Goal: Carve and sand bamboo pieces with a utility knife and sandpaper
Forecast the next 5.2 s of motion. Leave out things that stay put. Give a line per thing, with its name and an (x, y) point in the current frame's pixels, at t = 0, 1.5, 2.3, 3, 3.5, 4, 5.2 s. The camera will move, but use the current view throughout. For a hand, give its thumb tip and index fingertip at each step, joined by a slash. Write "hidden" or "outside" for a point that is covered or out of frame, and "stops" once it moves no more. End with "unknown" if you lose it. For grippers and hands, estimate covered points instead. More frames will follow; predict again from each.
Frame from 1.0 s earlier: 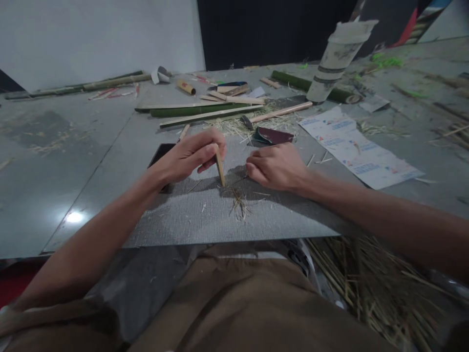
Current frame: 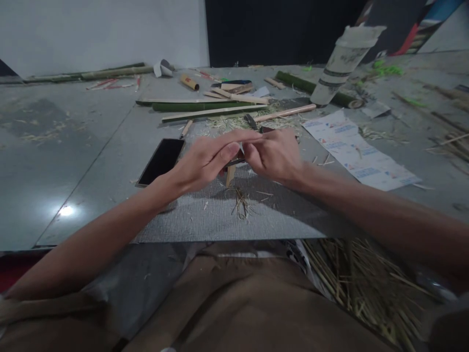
short flat bamboo piece: (231, 171) (223, 161) (223, 169) (224, 175) (225, 171) (222, 172) (219, 168)
green and black utility knife: (243, 160) (246, 159) (249, 162) (245, 172) (243, 180) (240, 173) (234, 179)
left hand: (242, 145)/(257, 142) (231, 140)/(246, 141) (233, 146)/(244, 149) (231, 162)/(241, 160) (229, 159)/(239, 161) (228, 156)/(235, 159) (223, 151)/(234, 156)
right hand: (242, 145)/(247, 155) (231, 165)/(241, 156) (238, 168)/(244, 160) (233, 179)/(242, 173) (233, 184)/(243, 178) (229, 180)/(239, 172) (227, 185)/(235, 179)

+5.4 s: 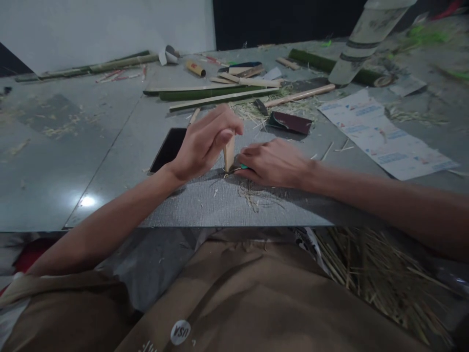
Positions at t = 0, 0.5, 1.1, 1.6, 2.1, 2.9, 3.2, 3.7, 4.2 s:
short flat bamboo piece: (229, 152) (227, 148) (207, 122) (231, 136) (234, 130) (237, 143) stops
green and black utility knife: (243, 166) (240, 165) (265, 137) (276, 133) (284, 129) (278, 142) (269, 151) (269, 149) (270, 148)
left hand: (234, 135)/(244, 140) (227, 132)/(242, 137) (169, 69)/(198, 87) (189, 80)/(222, 91) (248, 154)/(226, 49) (223, 113)/(240, 79) (234, 124)/(246, 91) (233, 127)/(253, 92) (230, 128)/(249, 91)
right hand: (236, 172)/(246, 167) (235, 169)/(247, 168) (250, 153)/(261, 143) (245, 154)/(246, 151) (249, 152)/(254, 150) (249, 167)/(252, 166) (243, 179)/(266, 165) (248, 177)/(265, 169) (244, 165)/(263, 161)

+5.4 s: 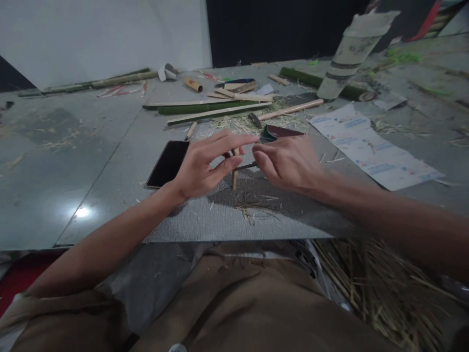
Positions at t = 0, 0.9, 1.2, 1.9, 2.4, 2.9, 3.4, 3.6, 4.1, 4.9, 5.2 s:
short flat bamboo piece: (235, 170) (231, 165) (229, 163) (227, 159) (208, 162) (218, 186) (220, 175) (230, 173) (235, 170) (215, 151) (224, 149)
green and black utility knife: (254, 164) (247, 166) (243, 171) (239, 178) (264, 151) (279, 137) (264, 154) (271, 145) (278, 141) (277, 145) (278, 139)
left hand: (246, 159)/(268, 142) (241, 153)/(247, 149) (236, 151)/(243, 147) (233, 143)/(240, 136) (213, 122)/(207, 111) (243, 168)/(249, 143) (234, 137)/(243, 170) (243, 144)/(252, 163) (259, 182)/(249, 184) (236, 142)/(223, 154) (236, 152)/(226, 148)
right hand: (253, 155)/(259, 164) (248, 156)/(254, 163) (245, 161)/(252, 167) (241, 169)/(253, 174) (247, 153)/(256, 156) (260, 138)/(262, 142) (239, 165)/(242, 163) (246, 156)/(250, 157) (249, 153)/(253, 153) (272, 146)/(263, 142) (267, 139)/(263, 137)

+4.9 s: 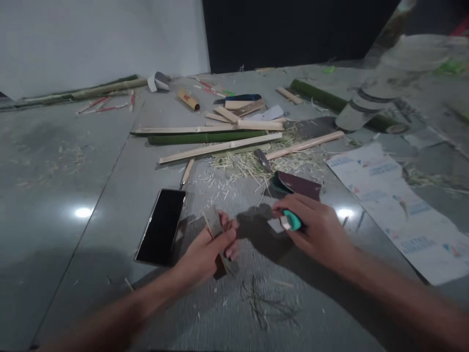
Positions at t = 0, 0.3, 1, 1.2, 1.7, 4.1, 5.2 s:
short flat bamboo piece: (216, 235) (227, 230) (224, 223) (227, 230) (228, 227) (244, 223) (244, 228)
green and black utility knife: (292, 221) (295, 218) (294, 219) (295, 221) (287, 213) (284, 224) (276, 238)
left hand: (243, 231)/(225, 229) (244, 248)/(230, 223) (237, 232)/(236, 232) (234, 222)/(238, 234) (251, 233)/(240, 232) (268, 239)/(254, 230) (282, 248)/(253, 241)
right hand: (286, 217)/(275, 215) (280, 210)/(275, 208) (278, 219)/(277, 219) (276, 220)/(276, 217) (275, 221)/(277, 209) (288, 234)/(273, 226) (282, 245)/(270, 235)

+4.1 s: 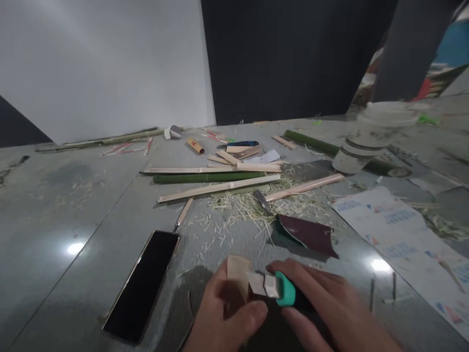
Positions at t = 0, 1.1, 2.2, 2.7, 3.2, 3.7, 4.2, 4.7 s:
short flat bamboo piece: (237, 284) (236, 292) (236, 298) (229, 310) (236, 285) (233, 279) (232, 305) (235, 290)
green and black utility knife: (286, 290) (277, 313) (282, 321) (285, 307) (286, 288) (279, 294) (282, 292) (279, 317)
left hand: (266, 315)/(251, 295) (285, 334)/(249, 315) (289, 345)/(255, 310) (275, 312)/(241, 334) (239, 277)/(241, 277) (241, 277)/(245, 294) (275, 332)/(242, 319) (282, 335)/(248, 313)
right hand: (293, 306)/(273, 293) (285, 326)/(269, 308) (285, 335)/(266, 300) (290, 324)/(274, 286) (285, 300)/(272, 273) (280, 309)/(266, 277) (284, 311)/(269, 279) (280, 334)/(262, 291)

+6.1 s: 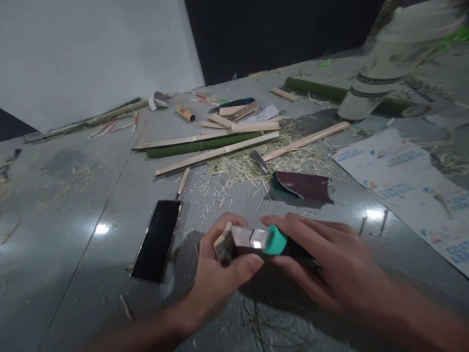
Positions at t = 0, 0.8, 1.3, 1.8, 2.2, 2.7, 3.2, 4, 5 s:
short flat bamboo piece: (224, 245) (230, 226) (238, 233) (230, 239) (231, 239) (234, 229) (230, 230) (229, 228) (175, 198)
green and black utility knife: (275, 241) (286, 226) (296, 234) (285, 237) (273, 256) (281, 236) (278, 257) (266, 256) (280, 269)
left hand: (262, 252)/(247, 240) (232, 216)/(228, 214) (244, 218)/(235, 222) (236, 214)/(236, 223) (238, 214)/(242, 222) (246, 220)/(240, 213) (238, 213)/(243, 207) (235, 209)/(241, 214) (189, 183)/(193, 186)
right hand: (275, 252)/(264, 231) (272, 242)/(272, 234) (266, 252)/(269, 250) (266, 249)/(275, 258) (263, 269)/(251, 257) (264, 255)/(263, 250) (268, 259)/(286, 265) (259, 258)/(280, 266) (272, 257)/(296, 265)

